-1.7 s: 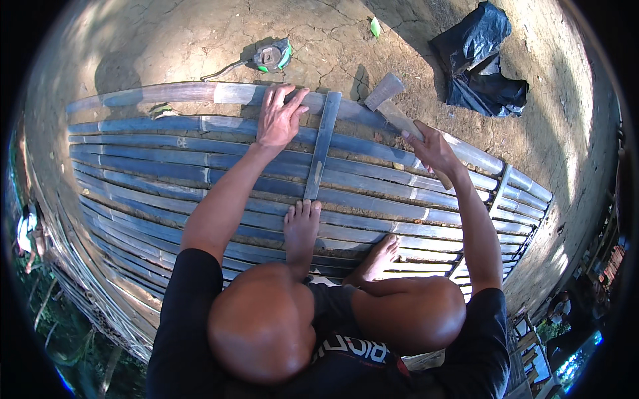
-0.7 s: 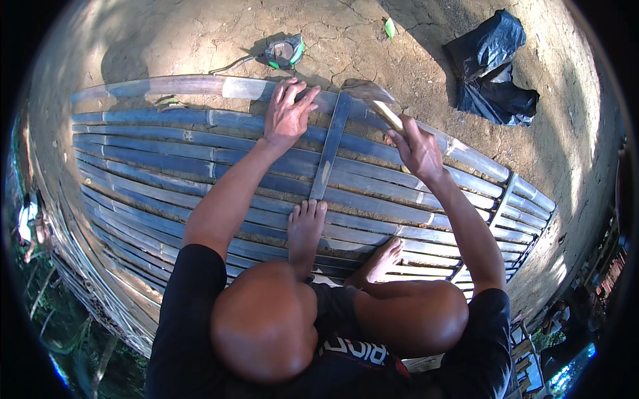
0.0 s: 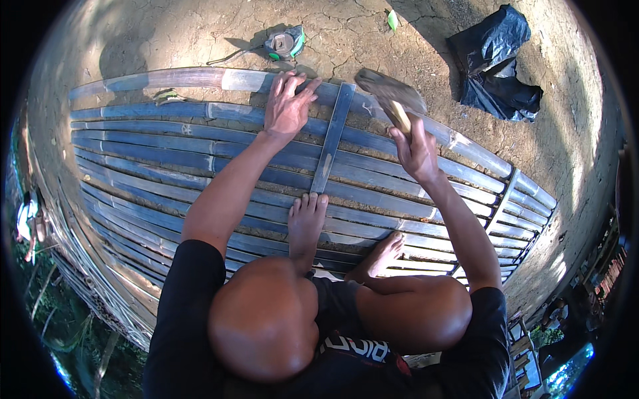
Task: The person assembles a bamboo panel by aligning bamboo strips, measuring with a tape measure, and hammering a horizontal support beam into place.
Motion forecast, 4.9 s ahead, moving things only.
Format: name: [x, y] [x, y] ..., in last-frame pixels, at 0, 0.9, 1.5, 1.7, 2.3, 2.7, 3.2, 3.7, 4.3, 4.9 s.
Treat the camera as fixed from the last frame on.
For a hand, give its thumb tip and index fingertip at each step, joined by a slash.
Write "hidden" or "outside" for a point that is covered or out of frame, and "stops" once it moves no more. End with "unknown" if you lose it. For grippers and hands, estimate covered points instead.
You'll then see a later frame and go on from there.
hammer with wooden handle: [397, 110] [369, 128] [351, 124] [384, 149] [391, 127] [378, 148] [372, 92] [359, 128] [374, 136] [447, 259]
left hand: [311, 97]/[321, 81] [309, 99]/[321, 81] [311, 95]/[322, 78] [313, 97]/[323, 82] [309, 97]/[321, 81] [308, 97]/[322, 80] [310, 96]/[321, 79] [311, 96]/[323, 80] [310, 95]/[321, 79] [296, 118]/[303, 95]
right hand: [391, 130]/[400, 117] [360, 155]/[374, 141] [343, 155]/[357, 145] [356, 158]/[374, 145] [360, 139]/[373, 135] [353, 147]/[367, 141] [358, 128]/[370, 120] [355, 146]/[368, 136] [352, 146]/[363, 141] [439, 269]/[448, 258]

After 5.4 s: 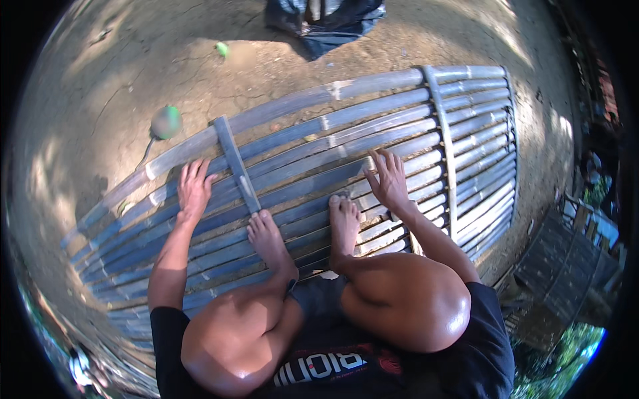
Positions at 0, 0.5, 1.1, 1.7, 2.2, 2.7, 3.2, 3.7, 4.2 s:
left hand: [212, 175]/[208, 158] [217, 173]/[213, 157] [214, 168]/[212, 152] [222, 166]/[218, 150] [225, 168]/[202, 133] [224, 170]/[200, 128] [217, 167]/[199, 129] [219, 166]/[200, 130] [224, 163]/[202, 128]
right hand: [368, 173]/[374, 151] [302, 140]/[297, 122] [304, 136]/[296, 120] [305, 135]/[299, 118] [300, 137]/[294, 106] [297, 138]/[288, 101] [294, 138]/[286, 106] [295, 136]/[287, 105] [301, 136]/[289, 102]

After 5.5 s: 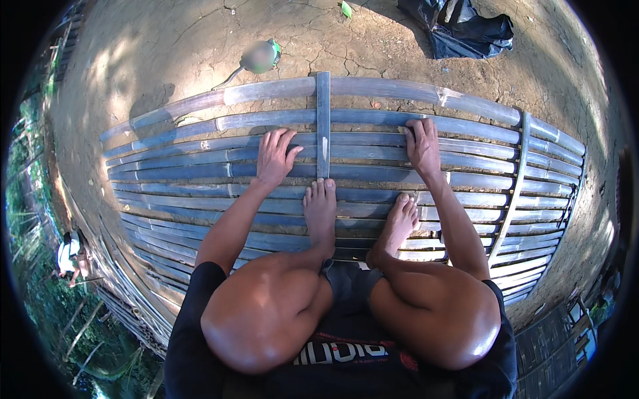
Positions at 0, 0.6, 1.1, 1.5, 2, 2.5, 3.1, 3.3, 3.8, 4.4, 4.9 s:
left hand: [301, 146]/[295, 130] [298, 141]/[293, 129] [294, 141]/[292, 127] [295, 138]/[294, 126] [299, 140]/[296, 126] [300, 138]/[292, 120] [303, 135]/[297, 118] [303, 133]/[297, 116] [293, 121]/[303, 101] stops
right hand: [402, 135]/[406, 125] [395, 142]/[404, 128] [393, 142]/[402, 129] [395, 141]/[403, 128] [396, 140]/[402, 128] [398, 140]/[406, 127] [402, 137]/[409, 123] [404, 138]/[411, 124] [399, 139]/[406, 126] [398, 143]/[407, 127] [394, 126]/[403, 88]

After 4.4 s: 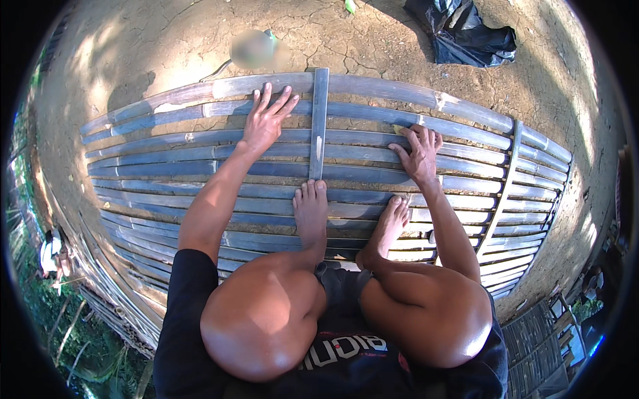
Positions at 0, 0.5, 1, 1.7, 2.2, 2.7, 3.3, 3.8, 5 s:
left hand: [278, 116]/[299, 97] [282, 117]/[298, 99] [281, 114]/[295, 97] [297, 115]/[294, 76] [297, 119]/[289, 69] [291, 117]/[282, 69] stops
right hand: [393, 145]/[403, 128] [390, 127]/[402, 89] [393, 126]/[403, 89] [393, 125]/[404, 90] [394, 127]/[403, 90] [391, 125]/[413, 82] [392, 123]/[413, 86] [467, 140]/[480, 133] [430, 132]/[444, 116]

